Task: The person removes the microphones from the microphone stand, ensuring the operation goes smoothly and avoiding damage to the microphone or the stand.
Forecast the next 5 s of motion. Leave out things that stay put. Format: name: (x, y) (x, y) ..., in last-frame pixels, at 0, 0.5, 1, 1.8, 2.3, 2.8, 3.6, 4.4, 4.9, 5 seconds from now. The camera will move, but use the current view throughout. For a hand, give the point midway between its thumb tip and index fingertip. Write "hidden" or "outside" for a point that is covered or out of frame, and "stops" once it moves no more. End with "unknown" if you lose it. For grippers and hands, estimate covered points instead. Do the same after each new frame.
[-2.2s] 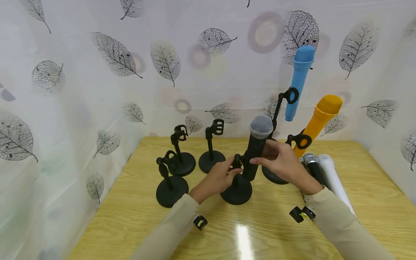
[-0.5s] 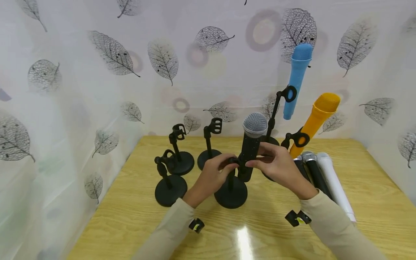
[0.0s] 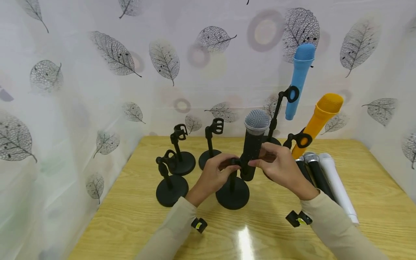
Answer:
black speckled microphone with silver head: (252, 145) (253, 143) (254, 141) (254, 138) (257, 134) (263, 129) (269, 124) (271, 123) (273, 120) (282, 113)
right hand: (253, 162) (249, 162) (250, 160) (252, 163) (258, 161) (259, 158) (261, 152) (262, 151) (264, 149) (269, 145)

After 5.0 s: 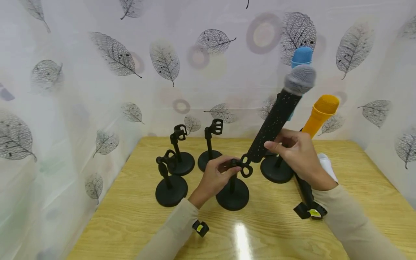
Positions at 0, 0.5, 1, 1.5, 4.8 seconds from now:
black speckled microphone with silver head: (280, 113) (299, 119) (296, 147) (308, 170) (358, 186)
short black microphone stand with ring clip: (232, 188) (233, 188) (227, 186) (216, 183) (204, 180)
left hand: (240, 165) (240, 170) (232, 170) (219, 168) (219, 193)
right hand: (267, 145) (285, 152) (292, 170) (311, 180) (366, 195)

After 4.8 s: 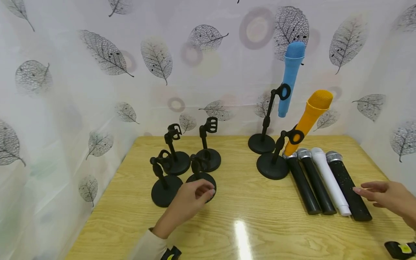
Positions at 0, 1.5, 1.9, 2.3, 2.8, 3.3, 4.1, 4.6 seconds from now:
orange microphone: (307, 123) (307, 122) (305, 124) (298, 129) (290, 136) (282, 142) (269, 148) (264, 150)
short black microphone stand with ring clip: (276, 157) (278, 160) (275, 161) (269, 167) (261, 174) (254, 180) (244, 188) (239, 189)
black microphone with silver head: (302, 183) (302, 183) (302, 183) (299, 189) (288, 188) (289, 197) stops
black microphone with silver head: (316, 181) (316, 181) (316, 181) (305, 168) (303, 190) (303, 199) stops
left hand: (215, 191) (286, 141) (283, 145) (277, 150) (270, 157) (264, 163) (251, 173) (248, 167)
right hand: (360, 188) (291, 189) (284, 187) (285, 181) (288, 168) (278, 153) (265, 156) (261, 159)

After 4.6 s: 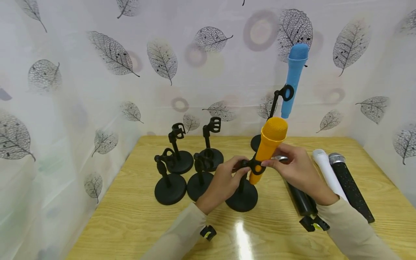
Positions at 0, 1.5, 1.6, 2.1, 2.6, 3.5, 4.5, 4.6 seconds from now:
orange microphone: (266, 149) (270, 137) (269, 137) (277, 128) (291, 121) (324, 120) (328, 139) (327, 141)
short black microphone stand with ring clip: (242, 188) (241, 187) (242, 188) (242, 188) (242, 188) (244, 187) (243, 177) (243, 175)
left hand: (250, 166) (251, 167) (251, 167) (251, 166) (251, 167) (249, 175) (247, 168) (248, 167)
right hand: (264, 158) (264, 156) (264, 156) (266, 152) (275, 144) (298, 140) (320, 150) (320, 151)

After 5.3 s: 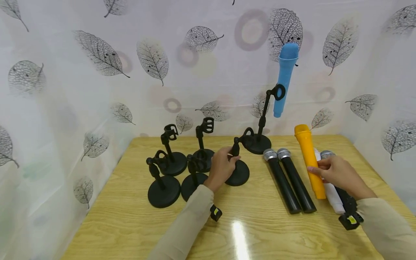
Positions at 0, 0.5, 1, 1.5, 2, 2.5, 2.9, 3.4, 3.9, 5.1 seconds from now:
black speckled microphone with silver head: (342, 193) (342, 193) (342, 193) (342, 193) (342, 193) (342, 193) (342, 193) (342, 193) (342, 193) (352, 179)
orange microphone: (310, 161) (307, 170) (306, 170) (303, 169) (303, 169) (300, 157) (300, 157) (300, 157) (300, 157) (321, 169)
short black microphone stand with ring clip: (235, 163) (234, 156) (234, 151) (233, 148) stops
black microphone with silver head: (281, 181) (281, 181) (281, 181) (281, 181) (281, 181) (281, 181) (281, 181) (281, 181) (281, 181) (281, 160)
black microphone with silver head: (296, 181) (296, 181) (296, 181) (296, 181) (296, 181) (296, 181) (296, 181) (296, 181) (296, 181) (303, 166)
white microphone: (332, 194) (332, 194) (332, 194) (332, 194) (332, 194) (332, 194) (332, 194) (332, 194) (332, 194) (332, 178)
left hand: (240, 154) (238, 147) (237, 143) (236, 139) (236, 138) (236, 150) (256, 144) (262, 129) (263, 118) (269, 126)
right hand: (312, 168) (311, 181) (312, 184) (310, 185) (310, 185) (307, 170) (281, 172) (266, 180) (266, 180) (274, 174)

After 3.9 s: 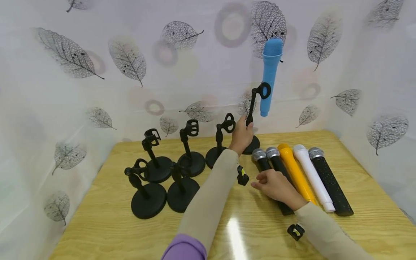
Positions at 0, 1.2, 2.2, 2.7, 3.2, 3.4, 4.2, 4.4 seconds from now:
black speckled microphone with silver head: (330, 181) (340, 183) (356, 185) (357, 205) stops
orange microphone: (296, 173) (307, 175) (316, 177) (313, 184) stops
blue microphone: (269, 77) (271, 82) (277, 89) (279, 92) (277, 100) (275, 103) (257, 114) (253, 114)
tall black microphone stand with ring clip: (250, 118) (251, 124) (255, 130) (255, 136) (252, 146) (249, 149) (233, 163) (229, 165)
black microphone with silver head: (263, 162) (269, 161) (273, 160) (290, 193) stops
black microphone with silver head: (279, 165) (290, 168) (302, 176) stops
white microphone: (314, 178) (322, 178) (328, 177) stops
left hand: (249, 117) (255, 126) (259, 132) (260, 138) (258, 148) (255, 153) (240, 165) (237, 166)
right hand: (255, 182) (263, 175) (266, 174) (267, 174) (267, 175) (267, 175) (263, 168) (262, 167)

